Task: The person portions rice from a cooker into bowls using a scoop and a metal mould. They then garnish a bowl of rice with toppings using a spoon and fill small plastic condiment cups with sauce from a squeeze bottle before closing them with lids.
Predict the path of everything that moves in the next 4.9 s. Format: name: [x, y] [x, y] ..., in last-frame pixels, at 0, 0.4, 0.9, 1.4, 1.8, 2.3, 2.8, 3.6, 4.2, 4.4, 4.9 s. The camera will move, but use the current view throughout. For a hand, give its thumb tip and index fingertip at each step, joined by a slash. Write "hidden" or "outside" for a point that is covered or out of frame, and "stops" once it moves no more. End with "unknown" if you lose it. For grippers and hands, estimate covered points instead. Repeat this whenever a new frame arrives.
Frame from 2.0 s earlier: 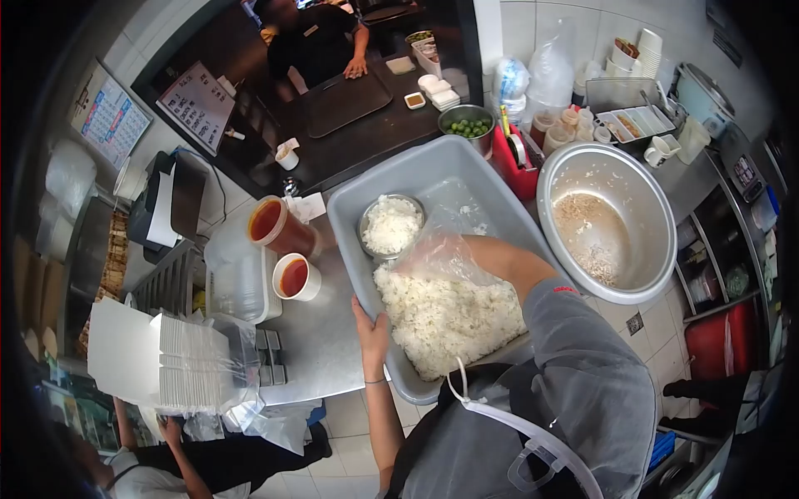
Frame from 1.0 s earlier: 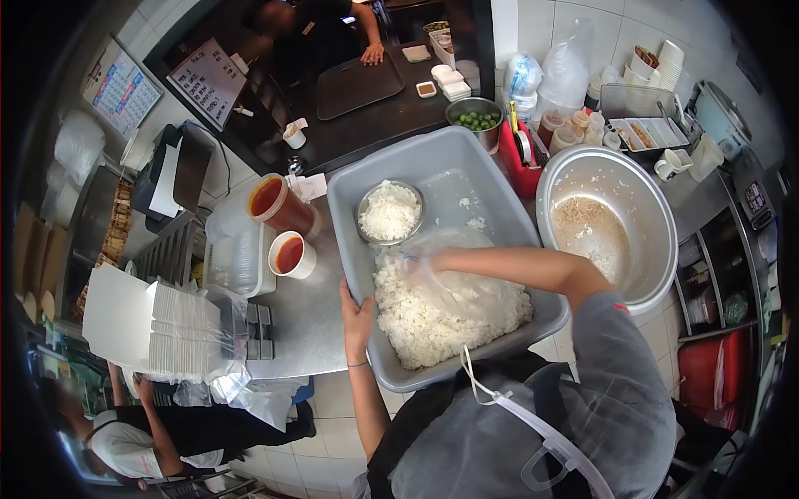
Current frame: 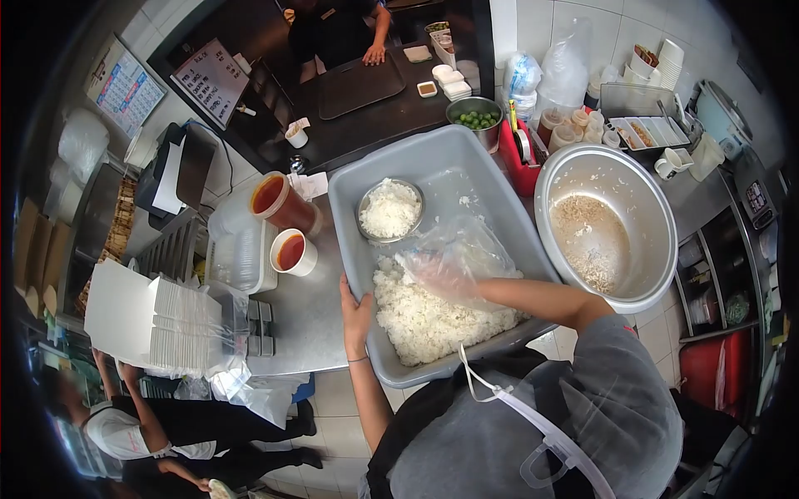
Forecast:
clear plastic bag: [456, 264] [457, 266] [502, 231] [486, 253] [501, 272] [496, 258] [533, 271] [494, 291] [510, 279] [514, 270] [460, 283]
left hand: [369, 294]/[348, 272] [424, 283]/[401, 271] [515, 281]/[509, 276] [492, 268]/[487, 263] [508, 285]/[509, 273] [520, 318]/[526, 317] [384, 328]/[362, 304] [384, 346]/[359, 320] stops
right hand: [422, 278]/[414, 265] [408, 251]/[403, 235] [450, 217]/[438, 209] [450, 256]/[443, 249] [458, 275]/[452, 269] [457, 265]/[444, 251] [489, 284]/[478, 274] [439, 305]/[431, 287] [471, 256]/[455, 241] [476, 241]/[449, 235] [423, 290]/[420, 276]

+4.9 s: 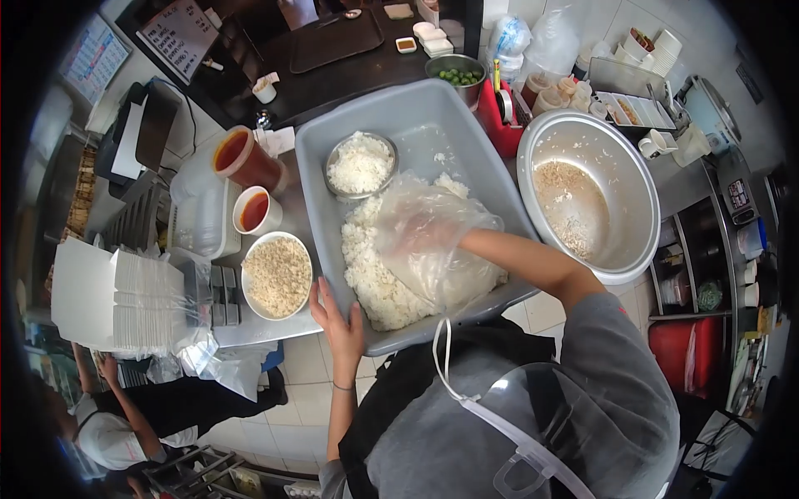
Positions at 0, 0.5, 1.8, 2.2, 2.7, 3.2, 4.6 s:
gray plastic tub of rice: [409, 216] [409, 216] [409, 216] [409, 216] [409, 216] [409, 216] [408, 313]
clear plastic bag: [434, 243] [448, 234] [448, 234] [448, 234] [448, 234] [448, 234] [425, 380]
rice cooker inner pot: [588, 196] [588, 196] [588, 196] [588, 196] [591, 198] [612, 206] [595, 217]
left hand: [352, 307]/[322, 280] [454, 256]/[446, 215] [398, 296]/[404, 280] [455, 298]/[470, 276] [426, 266]/[432, 247] [525, 308]/[530, 299] [395, 471]/[396, 460]
right hand: [395, 249]/[391, 234] [468, 269]/[466, 257] [422, 273]/[421, 223] [479, 238]/[480, 214] [570, 273]/[584, 261] [632, 291]/[633, 268] [446, 213]/[447, 215]

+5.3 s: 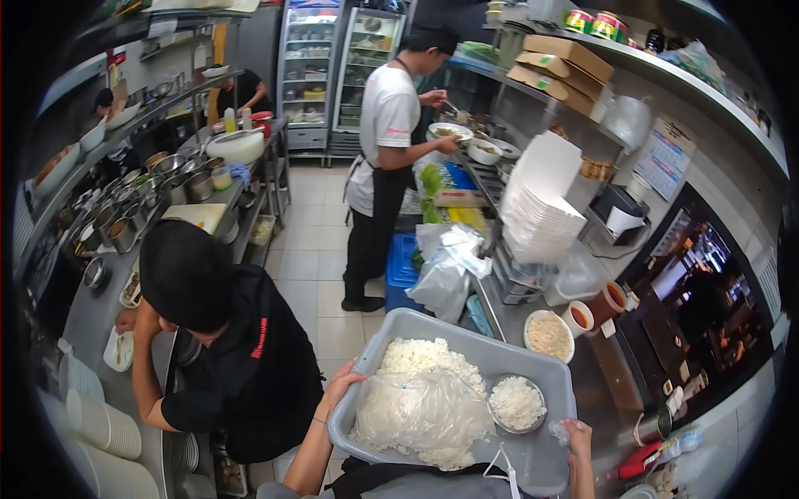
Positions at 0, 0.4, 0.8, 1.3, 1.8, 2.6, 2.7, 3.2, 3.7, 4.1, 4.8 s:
gray plastic tub of rice: [454, 402] [427, 355] [414, 303] [395, 250] [398, 211] [417, 194] [421, 192] [441, 181] [449, 155] [457, 154] [487, 174]
clear plastic bag: [422, 414] [393, 363] [380, 304] [371, 245] [376, 204] [396, 185] [400, 184] [426, 178] [441, 153] [450, 151] [482, 173]
empty small steel bowl: hidden [510, 171] [510, 171] [510, 171] [510, 171] [510, 171] [510, 171] [520, 174] [529, 177] [553, 161] [518, 172]
left hand: [366, 378]/[371, 362] [335, 329]/[339, 318] [325, 278]/[328, 268] [323, 224]/[329, 219] [323, 186]/[333, 186] [347, 168]/[350, 165] [353, 164]/[356, 160] [388, 151]/[384, 145] [404, 146]/[397, 142] [417, 143]/[412, 139] [455, 151]/[448, 143]
right hand: [567, 423]/[563, 423] [532, 363]/[528, 366] [495, 294]/[492, 297] [468, 238]/[464, 241] [465, 196]/[462, 200] [487, 146]/[490, 153] [495, 145]/[498, 151] [513, 143]/[518, 151] [533, 176]/[534, 178] [541, 141]/[541, 141] [540, 162]/[542, 165]

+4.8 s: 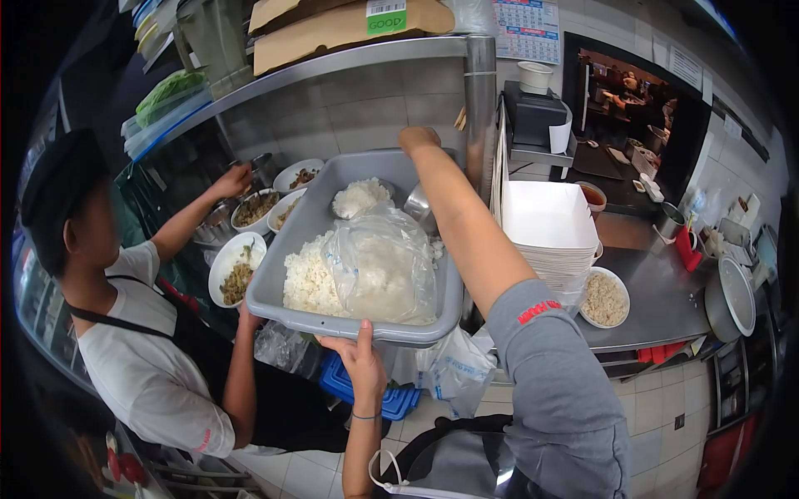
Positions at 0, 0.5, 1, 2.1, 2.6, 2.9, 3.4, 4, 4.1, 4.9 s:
gray plastic tub of rice: [365, 247] [373, 235] [378, 225] hidden hidden hidden hidden hidden hidden hidden
clear plastic bag: [382, 266] [378, 259] [382, 229] hidden hidden hidden hidden hidden hidden hidden
empty small steel bowl: [421, 207] [419, 193] [417, 179] hidden hidden hidden hidden hidden hidden hidden
left hand: [366, 324]/[318, 314] [366, 318]/[323, 311] [372, 275]/[362, 282] [492, 327]/[455, 326] [673, 303]/[672, 297] [685, 278]/[685, 276] [684, 266]/[684, 265] [702, 271]/[703, 272] stops
right hand: [412, 158]/[415, 157] [399, 171]/[394, 165] [361, 157]/[363, 149] [698, 346]/[692, 344] [699, 318]/[699, 309] [695, 302]/[694, 290] [698, 301]/[697, 299] [711, 286]/[710, 279] [751, 269]/[752, 261] [703, 302]/[701, 296]

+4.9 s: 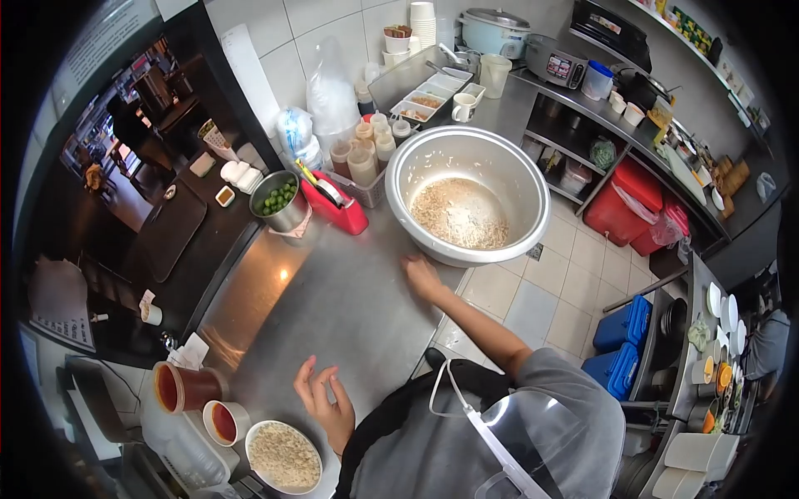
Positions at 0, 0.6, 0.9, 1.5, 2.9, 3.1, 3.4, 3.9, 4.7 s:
white paper bowl: hidden hidden hidden hidden [735, 428] [731, 434] hidden [754, 311] [625, 132]
left hand: [329, 377]/[331, 373] [332, 374]/[334, 370] [327, 380]/[330, 374] [390, 349]/[402, 340] [648, 345]/[653, 344] [657, 338]/[658, 336] [663, 322]/[664, 320] [677, 241]/[680, 241] [598, 131]/[600, 139]
right hand: [411, 273]/[402, 266] [394, 280]/[394, 279] [412, 272]/[406, 269] [506, 209]/[499, 174] [734, 419]/[738, 433] unknown

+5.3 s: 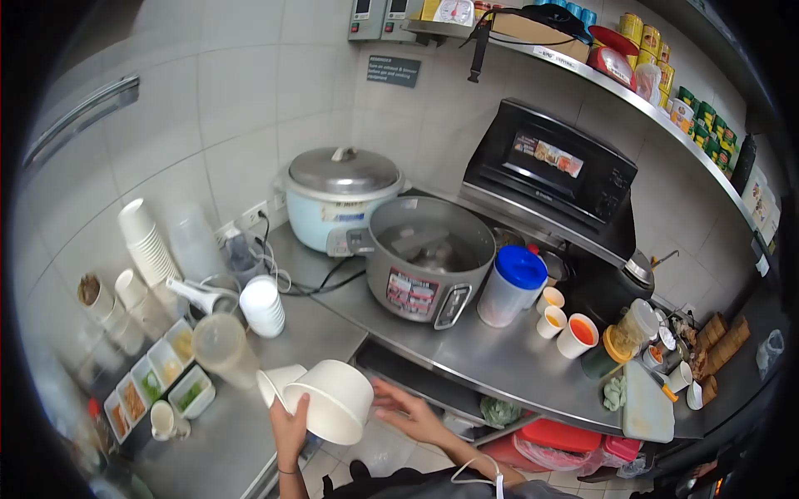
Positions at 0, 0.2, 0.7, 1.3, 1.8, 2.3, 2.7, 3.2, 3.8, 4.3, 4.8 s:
white paper bowl: [331, 400] [335, 348] [344, 338] [344, 338] [348, 330] [349, 332] [345, 337] stops
white paper bowl: [282, 388] [269, 344] [287, 345] stops
steel rice cooker lid: [429, 245] [429, 245] [423, 245] [422, 194] [553, 220] [546, 432] [505, 456] [440, 430] [422, 399] [427, 396] [386, 322]
left hand: [305, 396]/[297, 389] [308, 346]/[294, 343] [323, 338]/[311, 342] [325, 307]/[311, 300] [342, 300]/[346, 292] [370, 324]/[375, 316] [402, 385]/[407, 365] [289, 450]/[269, 420] [284, 445]/[260, 411] [285, 442]/[260, 413] [332, 354]/[331, 339]
right hand: [380, 415]/[376, 381] [427, 308]/[428, 277] [416, 253]/[404, 237] [433, 169]/[432, 159] [553, 203]/[562, 189] [572, 417]/[584, 393] [508, 449]/[513, 429] [437, 432]/[429, 428] [429, 390]/[424, 387] [414, 394]/[418, 392] [382, 330]/[379, 339]

